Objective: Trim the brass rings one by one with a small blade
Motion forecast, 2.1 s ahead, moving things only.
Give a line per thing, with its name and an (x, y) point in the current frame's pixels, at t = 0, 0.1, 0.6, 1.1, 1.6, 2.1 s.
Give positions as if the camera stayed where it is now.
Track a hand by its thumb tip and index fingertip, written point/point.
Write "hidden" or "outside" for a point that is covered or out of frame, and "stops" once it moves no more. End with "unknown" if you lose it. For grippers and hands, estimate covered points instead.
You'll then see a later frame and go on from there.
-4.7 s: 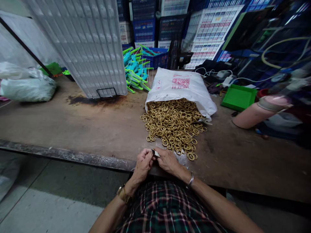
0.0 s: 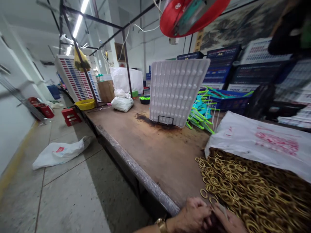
small trimming blade: (221, 208) (223, 212) (231, 211) (227, 223) (225, 222) (216, 207)
brass ring: hidden hidden (219, 210) (228, 218) (226, 217) (226, 222)
left hand: (214, 208)/(212, 218) (214, 208)/(211, 216) (221, 211)/(214, 217) (230, 214)/(221, 219) (226, 214)/(219, 220) (224, 218)/(220, 229)
right hand: (211, 205)/(211, 215) (211, 205)/(212, 216) (221, 204)/(219, 215) (226, 221)/(221, 224) (227, 228)/(219, 224) (221, 216)/(213, 205)

